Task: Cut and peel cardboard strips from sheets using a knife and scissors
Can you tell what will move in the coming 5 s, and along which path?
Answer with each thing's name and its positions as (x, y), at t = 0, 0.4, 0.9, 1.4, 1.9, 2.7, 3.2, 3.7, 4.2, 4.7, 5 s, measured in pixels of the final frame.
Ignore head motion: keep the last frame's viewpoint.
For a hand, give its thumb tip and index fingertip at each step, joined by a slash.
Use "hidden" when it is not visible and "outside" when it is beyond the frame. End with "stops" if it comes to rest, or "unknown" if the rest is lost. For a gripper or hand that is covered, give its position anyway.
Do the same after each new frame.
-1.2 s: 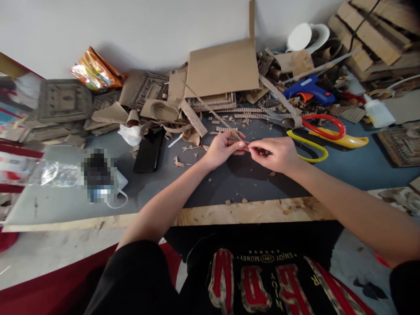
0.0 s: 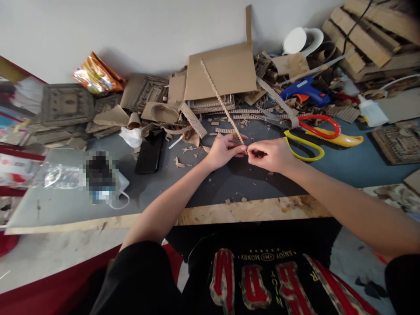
long thin cardboard strip: (223, 105) (226, 121) (237, 121) (236, 118) (263, 152) (265, 180) (242, 186) (245, 190) (245, 190) (247, 195) (248, 195)
left hand: (249, 148)/(246, 139) (249, 148)/(241, 151) (249, 153)/(244, 156) (247, 150)/(246, 148) (245, 164)/(244, 166) (245, 139)/(250, 140) (241, 143)/(241, 148) (245, 149)/(242, 155) (245, 149)/(248, 155) (245, 150)/(243, 151) (245, 150)/(241, 155)
right hand: (252, 153)/(250, 156) (250, 150)/(247, 152) (252, 153)/(247, 152) (250, 150)/(247, 150) (257, 128)/(251, 135) (238, 156)/(261, 163) (251, 148)/(246, 140) (252, 147)/(250, 148) (253, 147)/(250, 144) (251, 148)/(253, 139) (251, 147)/(254, 139)

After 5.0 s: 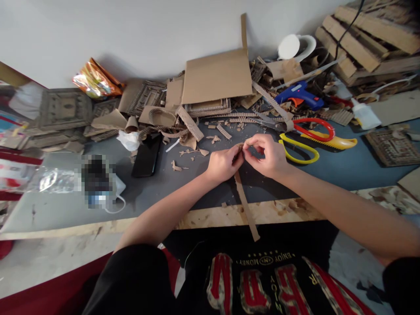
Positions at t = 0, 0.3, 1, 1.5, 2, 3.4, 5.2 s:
long thin cardboard strip: (243, 198) (244, 199) (243, 196) (241, 194) (241, 193) (257, 197) (208, 168)
left hand: (241, 153)/(237, 158) (242, 155)/(240, 156) (241, 154)/(243, 150) (238, 151)/(237, 160) (239, 152)/(244, 148) (237, 149)/(237, 152) (221, 126)/(223, 135)
right hand: (246, 150)/(249, 142) (247, 151)/(248, 142) (247, 151)/(245, 142) (246, 148)/(244, 149) (244, 148)/(244, 150) (243, 152)/(241, 152) (278, 126)/(290, 122)

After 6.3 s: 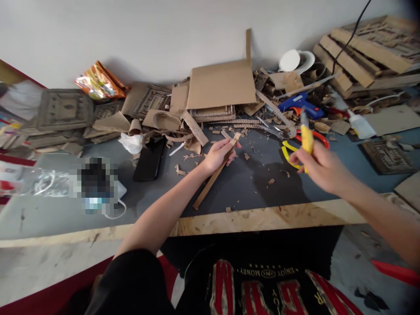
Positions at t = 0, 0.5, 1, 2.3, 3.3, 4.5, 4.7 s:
yellow utility knife: (306, 138) (306, 134) (271, 149) (268, 151) stops
scissors with red and yellow handles: (295, 143) (309, 125) (306, 131) stops
left hand: (236, 139)/(239, 147) (235, 136)/(237, 146) (237, 140)/(240, 146) (241, 142)/(234, 157) (240, 143)/(237, 157) (237, 144)/(241, 151) (236, 144)/(240, 152)
right hand: (295, 150)/(297, 155) (293, 140)/(289, 141) (262, 153)/(259, 146) (256, 154)/(254, 145) stops

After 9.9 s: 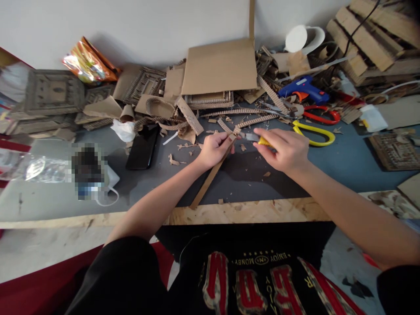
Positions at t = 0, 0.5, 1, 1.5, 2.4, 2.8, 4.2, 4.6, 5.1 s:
long thin cardboard strip: (213, 173) (214, 172) (240, 147) (244, 89) (225, 118) (225, 118) (225, 118) (224, 118) (223, 121)
yellow utility knife: (263, 140) (277, 145) (274, 138) stops
left hand: (236, 135)/(236, 148) (248, 150)/(243, 159) (246, 159)/(244, 128) (245, 157)/(251, 157) (242, 145)/(239, 147) (242, 146)/(238, 148) (245, 145)/(241, 145) (250, 153)/(241, 142) (250, 153)/(239, 148)
right hand: (256, 143)/(253, 130) (252, 145)/(247, 143) (266, 125)/(264, 133) (294, 106)/(286, 113) (246, 149)/(244, 142) (248, 148)/(245, 145) (248, 147)/(245, 140) (247, 148)/(245, 145) (248, 147)/(245, 145)

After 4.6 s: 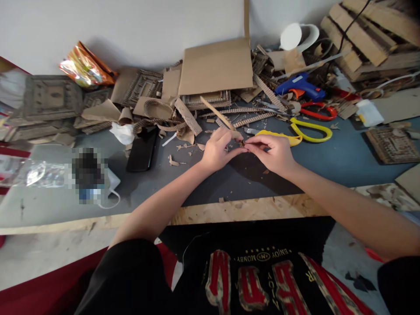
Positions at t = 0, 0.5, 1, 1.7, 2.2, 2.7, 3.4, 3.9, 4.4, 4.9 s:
long thin cardboard strip: (222, 118) (220, 120) (223, 115) (232, 118) (233, 119) (223, 120) (236, 114) (234, 116) (219, 122) (228, 116)
left hand: (248, 152)/(239, 141) (248, 151)/(238, 147) (245, 148)/(237, 150) (245, 151)/(236, 154) (245, 150)/(242, 153) (250, 156)/(239, 150) (243, 146)/(235, 147) (247, 151)/(240, 150) stops

